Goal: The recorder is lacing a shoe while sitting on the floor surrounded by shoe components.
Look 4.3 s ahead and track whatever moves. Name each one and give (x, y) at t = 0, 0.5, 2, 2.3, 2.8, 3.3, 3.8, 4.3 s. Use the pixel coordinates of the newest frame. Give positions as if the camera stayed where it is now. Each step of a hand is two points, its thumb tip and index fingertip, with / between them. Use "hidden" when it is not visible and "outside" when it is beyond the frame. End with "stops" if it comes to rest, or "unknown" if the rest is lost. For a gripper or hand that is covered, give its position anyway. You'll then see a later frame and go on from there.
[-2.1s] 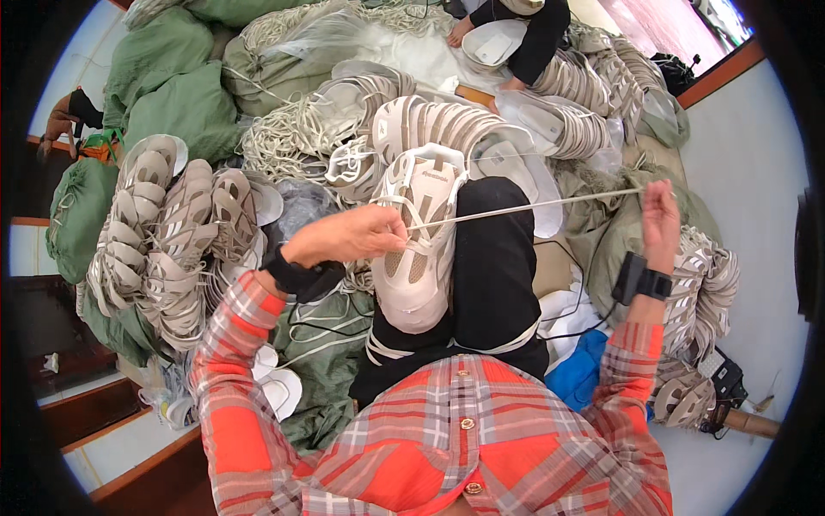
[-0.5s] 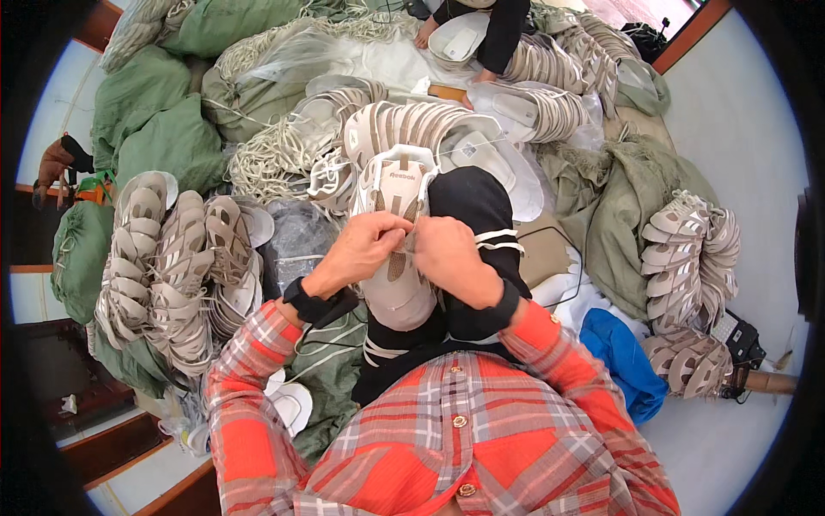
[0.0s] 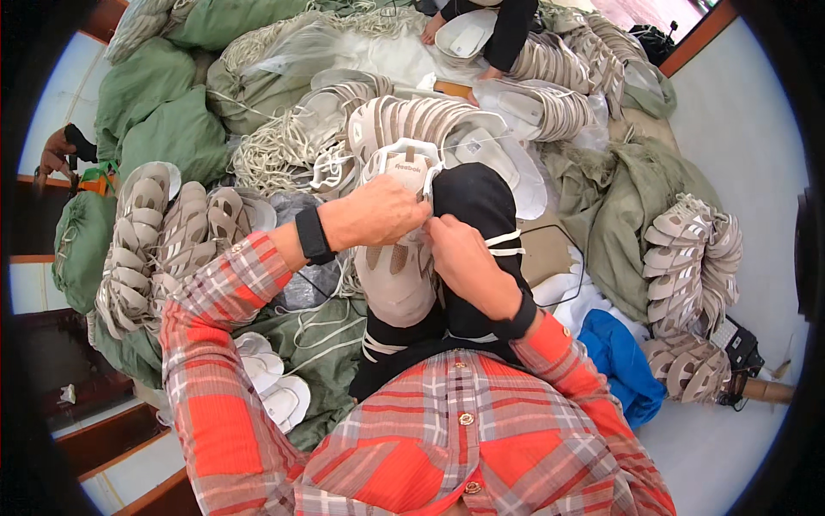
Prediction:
cream flat shoelace: (429, 227) (415, 218) (260, 214) (266, 172) (377, 216) (380, 217) (374, 205) (537, 216)
right hand: (434, 246)/(433, 241) (435, 219)/(421, 210) (370, 232)/(379, 231) (331, 226)/(342, 235) (394, 207)/(394, 199) (385, 204)/(386, 207) (562, 142)/(554, 148) (769, 270)/(769, 263)

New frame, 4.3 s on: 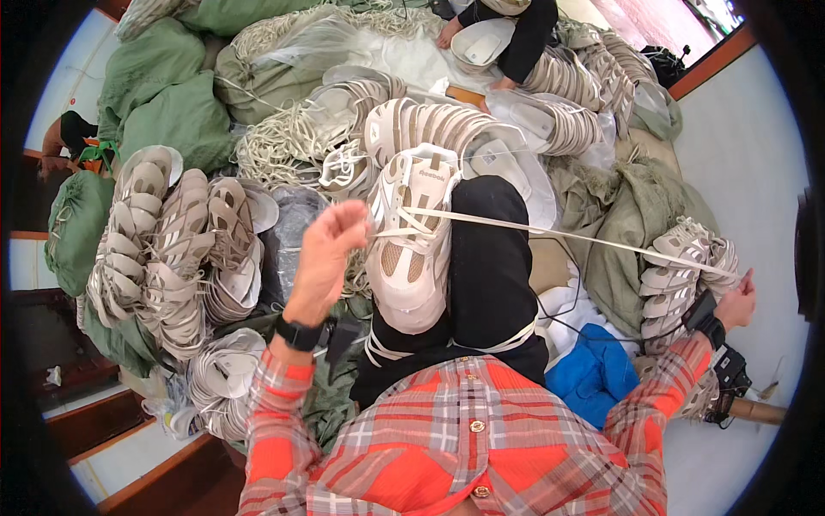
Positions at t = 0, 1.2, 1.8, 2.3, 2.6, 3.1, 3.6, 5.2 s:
cream flat shoelace: (528, 228) (442, 209) (425, 220) (438, 234) (513, 219) (541, 214) (436, 225) (424, 218)
left hand: (369, 220)/(372, 203) (423, 213)/(425, 206) (268, 124)/(278, 121) unknown
right hand: (751, 282)/(751, 275) (452, 226)/(450, 210) (492, 263)/(499, 258) (364, 65)/(304, 67) unknown

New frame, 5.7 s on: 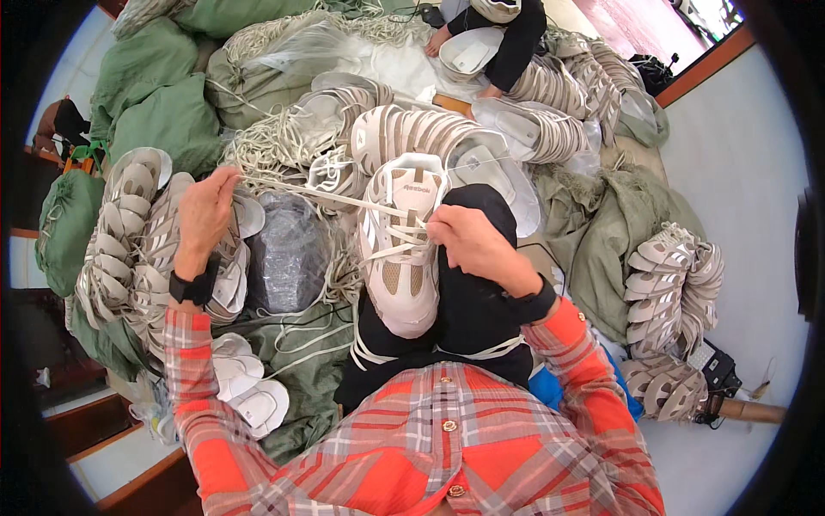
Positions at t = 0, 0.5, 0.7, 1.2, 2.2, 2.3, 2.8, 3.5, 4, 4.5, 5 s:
cream flat shoelace: (355, 203) (325, 215) (299, 219) (340, 323) (387, 223) (392, 215) (427, 199) (432, 205) (432, 202) (435, 211) (423, 214)
beige sneaker upper: (402, 248) (402, 248) (402, 248) (402, 248) (399, 246) (395, 246) (395, 246) (422, 246) (413, 244) (405, 248) (406, 247)
left hand: (232, 177)/(235, 174) (189, 221)/(191, 219) (164, 227)/(164, 225) (301, 168)/(305, 149) (384, 212)/(374, 228) (369, 219)/(361, 235) (329, 214)/(342, 193) (407, 193)/(418, 176) (424, 200)/(423, 199) (425, 201)/(424, 197) (408, 184)/(412, 179)
right hand: (433, 228)/(438, 234) (416, 199)/(417, 192) (376, 220)/(384, 226) (344, 372)/(345, 363) (397, 210)/(399, 217) (437, 187)/(440, 191) (610, 180)/(610, 179) (464, 197)/(453, 189) (450, 210)/(447, 206) (457, 210)/(453, 190) (450, 214)/(450, 207)

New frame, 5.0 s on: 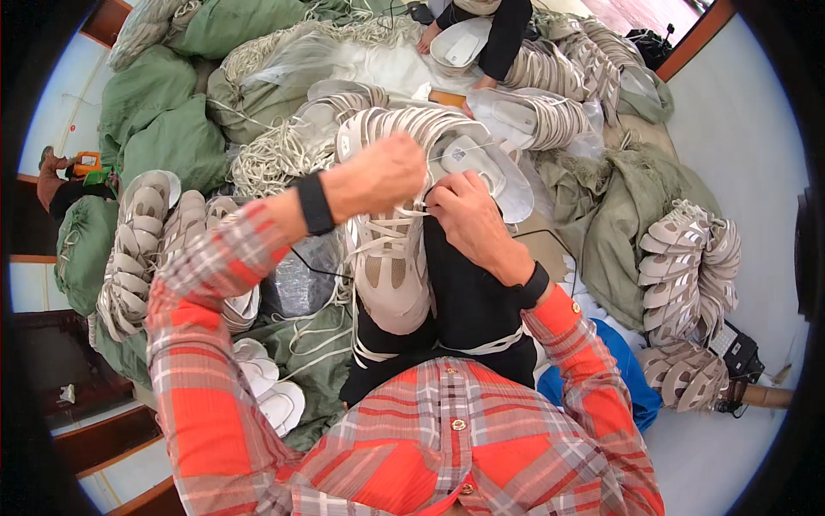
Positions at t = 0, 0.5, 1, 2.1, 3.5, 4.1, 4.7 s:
cream flat shoelace: (407, 212) (388, 203) (299, 160) (374, 211) (386, 193) (383, 207) (387, 212)
left hand: (392, 183)/(395, 178) (356, 184)/(350, 197) (117, 128)/(121, 125) (355, 190)/(354, 189) (306, 197)/(313, 187) (316, 199)/(311, 166) (345, 205)/(350, 186)
right hand: (435, 209)/(433, 201) (426, 210)/(435, 201) (414, 194)/(416, 188) (393, 173)/(397, 174) (458, 162)/(465, 161) (473, 171)/(481, 169) (463, 181)/(468, 180)

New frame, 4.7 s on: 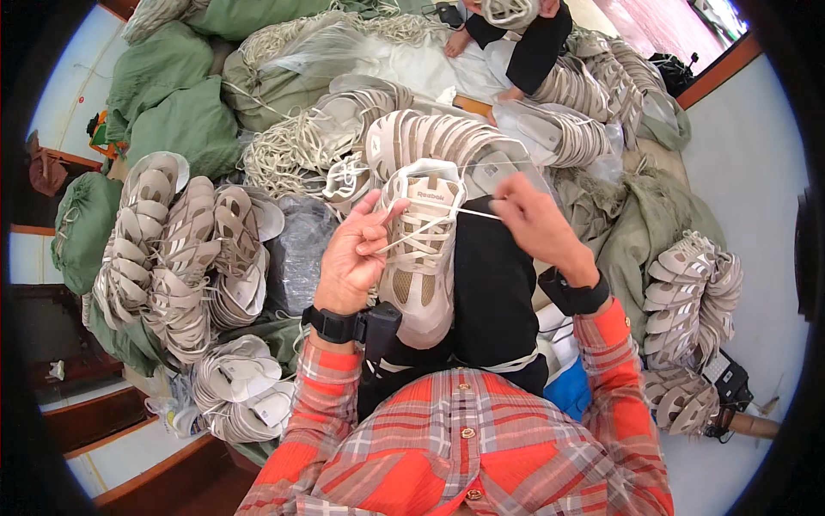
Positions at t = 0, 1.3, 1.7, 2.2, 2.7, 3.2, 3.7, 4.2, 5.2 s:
cream flat shoelace: (420, 226) (408, 241) (323, 251) (296, 326) (395, 255) (403, 243) (398, 248) (405, 250) (487, 243)
left hand: (377, 214)/(380, 193) (378, 249)/(378, 241) (204, 300)/(207, 309) (153, 302)/(159, 301) (386, 249)/(388, 253) (395, 238)/(388, 237) (396, 240)/(390, 246) (400, 244)/(397, 248) (359, 251)/(366, 258)
right hand: (501, 202)/(505, 201) (433, 239)/(430, 224) (496, 189)/(510, 204) (388, 382)/(395, 374) (419, 265)/(414, 248) (419, 281)/(407, 243) (421, 280)/(409, 245) (417, 245)/(415, 245) (700, 261)/(707, 247)

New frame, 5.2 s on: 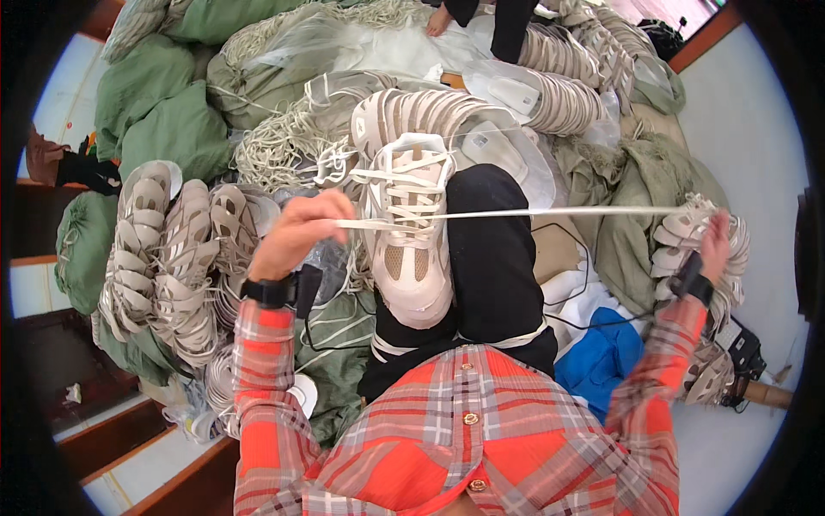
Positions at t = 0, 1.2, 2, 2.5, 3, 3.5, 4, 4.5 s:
cream flat shoelace: (477, 214) (432, 211) (419, 204) (371, 197) (285, 198) (381, 212) (382, 202) (383, 205)
beige sneaker upper: (411, 235) (408, 238) (405, 239) (396, 241) (396, 241) (398, 239) stops
left hand: (336, 234)/(345, 240) (407, 221)/(428, 209) (375, 178)/(376, 169) (134, 171)/(134, 174) (46, 183)/(48, 165) (358, 212)/(362, 207) (370, 201)/(370, 195) (372, 199)/(372, 200)
right hand: (710, 220)/(717, 204) (450, 222)/(443, 210) (449, 229)/(454, 225) (477, 272)/(485, 261) (342, 211)/(358, 223) (401, 204)/(402, 202) (397, 235)/(392, 203) (397, 215)/(389, 202)

